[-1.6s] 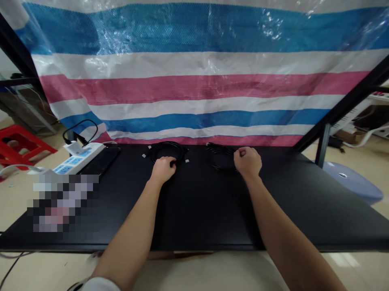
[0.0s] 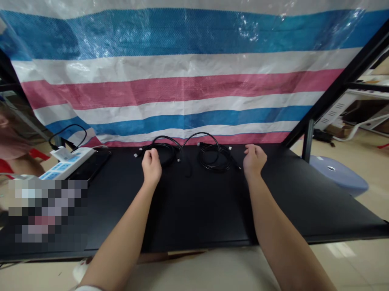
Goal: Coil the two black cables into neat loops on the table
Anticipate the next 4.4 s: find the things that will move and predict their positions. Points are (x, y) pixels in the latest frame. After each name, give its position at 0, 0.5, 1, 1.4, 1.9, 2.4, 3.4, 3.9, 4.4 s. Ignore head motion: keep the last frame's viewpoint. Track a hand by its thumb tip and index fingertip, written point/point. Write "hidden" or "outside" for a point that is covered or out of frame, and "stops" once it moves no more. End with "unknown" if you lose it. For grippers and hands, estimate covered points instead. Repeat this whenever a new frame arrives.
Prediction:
black cable: (198, 152) (188, 151) (188, 150) (191, 152) (191, 152) (192, 153) (192, 163) (185, 167) (182, 160)
right hand: (250, 144)/(241, 148) (229, 159)/(231, 160) (270, 142)/(260, 150) (252, 140)/(249, 152) (228, 142)/(228, 154) (215, 149)/(224, 154) (204, 155)/(212, 165) (191, 165)/(202, 171) (193, 159)/(197, 166)

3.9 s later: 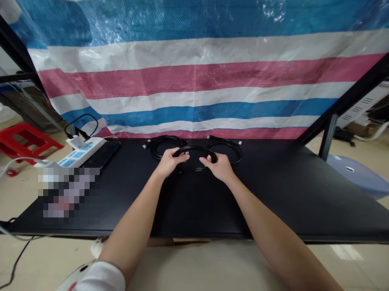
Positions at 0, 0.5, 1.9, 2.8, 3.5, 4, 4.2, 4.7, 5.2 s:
black cable: (195, 158) (191, 152) (162, 147) (166, 146) stops
black cable: (225, 150) (225, 150) (225, 150) (224, 151) (213, 147) (201, 146) (198, 149) (195, 169) (198, 140)
left hand: (192, 157)/(183, 159) (182, 147)/(176, 150) (170, 157)/(176, 156) (172, 155)/(177, 150) (192, 154)/(191, 145) (167, 135)/(165, 150) (161, 132)/(161, 150) (174, 138)/(172, 151) (133, 134)/(140, 145)
right hand: (200, 157)/(211, 164) (202, 152)/(205, 159) (184, 145)/(185, 145) (236, 154)/(240, 154) (230, 137)/(226, 139) (258, 134)/(253, 141) (245, 141)/(247, 142) (207, 160)/(202, 158) (248, 142)/(254, 146)

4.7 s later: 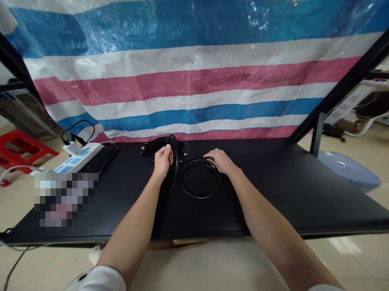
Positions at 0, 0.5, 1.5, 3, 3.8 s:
black cable: (193, 170) (195, 142) (193, 145) (204, 145) (195, 159)
left hand: (171, 141)/(170, 153) (131, 138)/(138, 149) (151, 142)/(152, 151) (188, 153)/(183, 150) (191, 160)/(185, 152)
right hand: (205, 161)/(199, 159) (243, 142)/(248, 145) (226, 144)/(224, 146) (209, 144)/(216, 152) (200, 162)/(215, 165)

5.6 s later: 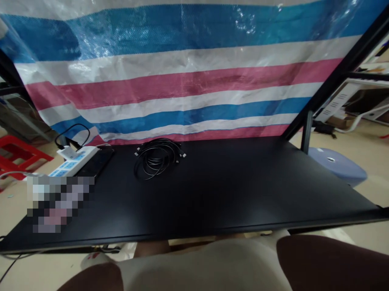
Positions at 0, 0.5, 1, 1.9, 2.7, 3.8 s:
black cable: (158, 154) (158, 154) (158, 154) (165, 155) (184, 155) (182, 152)
black cable: (158, 153) (158, 153) (158, 153) (165, 155) (184, 155) (182, 152)
black cable: (155, 161) (155, 161) (155, 161) (165, 160) (185, 160) (183, 161)
black cable: (158, 154) (158, 154) (158, 154) (165, 156) (184, 155) (182, 152)

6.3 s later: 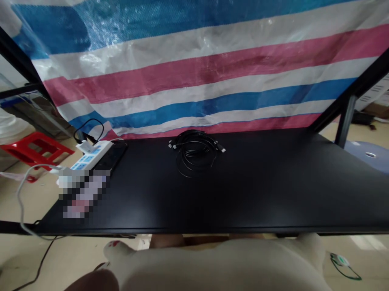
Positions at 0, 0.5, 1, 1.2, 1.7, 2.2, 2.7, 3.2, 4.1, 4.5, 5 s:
black cable: (196, 146) (196, 146) (196, 146) (196, 146) (196, 146) (194, 145) (203, 148) (223, 143) stops
black cable: (196, 146) (196, 146) (196, 146) (196, 146) (196, 146) (194, 145) (203, 148) (223, 143) stops
black cable: (196, 156) (196, 156) (196, 156) (193, 153) (196, 154) (178, 143) (190, 143) (204, 142) (192, 140) (192, 141) (199, 142)
black cable: (196, 146) (196, 146) (196, 146) (196, 146) (196, 146) (194, 145) (203, 148) (223, 143) stops

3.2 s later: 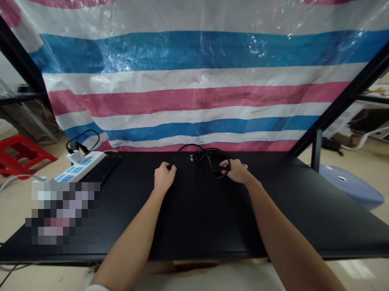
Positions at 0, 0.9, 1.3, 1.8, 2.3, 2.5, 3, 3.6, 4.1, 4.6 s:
black cable: (198, 160) (185, 158) (185, 158) (192, 160) (191, 152) (193, 154) (199, 156) (202, 166) (196, 168) (187, 172)
left hand: (172, 166)/(172, 167) (155, 157)/(153, 157) (156, 159)/(154, 160) (165, 158)/(163, 164) (140, 155)/(140, 162) (154, 154)/(156, 160) (165, 153)/(169, 160) (183, 159)/(182, 165) (183, 163)/(178, 159) (181, 160)/(170, 170)
right hand: (221, 171)/(218, 167) (237, 158)/(232, 158) (237, 160)/(236, 155) (236, 164)/(235, 164) (251, 148)/(247, 157) (233, 154)/(234, 157) (210, 164)/(222, 165) (226, 155)/(219, 168) (204, 165)/(211, 173) (195, 172)/(199, 167)

